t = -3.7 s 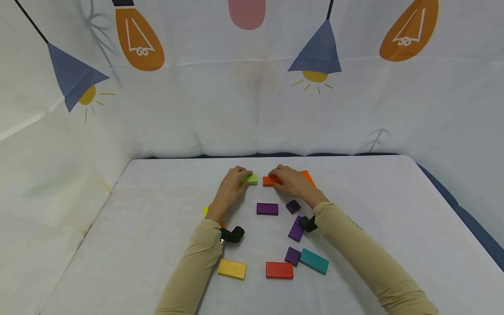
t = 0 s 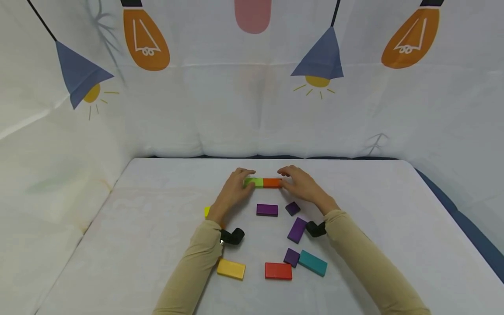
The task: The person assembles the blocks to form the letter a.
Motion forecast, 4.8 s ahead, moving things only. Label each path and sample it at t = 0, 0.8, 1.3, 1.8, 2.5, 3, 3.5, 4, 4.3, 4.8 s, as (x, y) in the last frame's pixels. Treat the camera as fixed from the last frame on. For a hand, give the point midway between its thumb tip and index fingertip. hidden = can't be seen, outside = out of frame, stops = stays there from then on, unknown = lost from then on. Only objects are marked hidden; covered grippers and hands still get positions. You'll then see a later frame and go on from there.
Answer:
left hand: (255, 179) (263, 197) (270, 212) (269, 213) (276, 210) (283, 213) (285, 216) (290, 216) stops
right hand: (281, 178) (310, 178) (312, 182) (311, 183) (310, 183) (308, 183) stops

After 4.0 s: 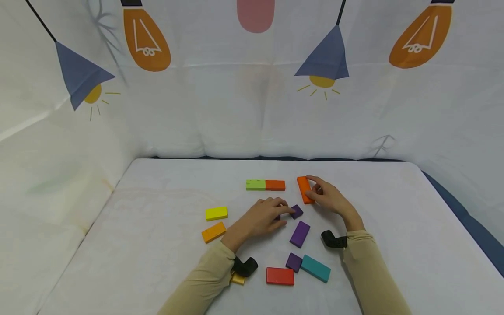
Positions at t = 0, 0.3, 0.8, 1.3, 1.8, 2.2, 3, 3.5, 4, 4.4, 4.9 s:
long orange block: (306, 190) (305, 189) (304, 190) (303, 190) (302, 191) (301, 191) (299, 192) (298, 192) stops
right hand: (309, 186) (309, 186) (309, 186) (307, 187) (306, 188) (305, 188) (303, 189) stops

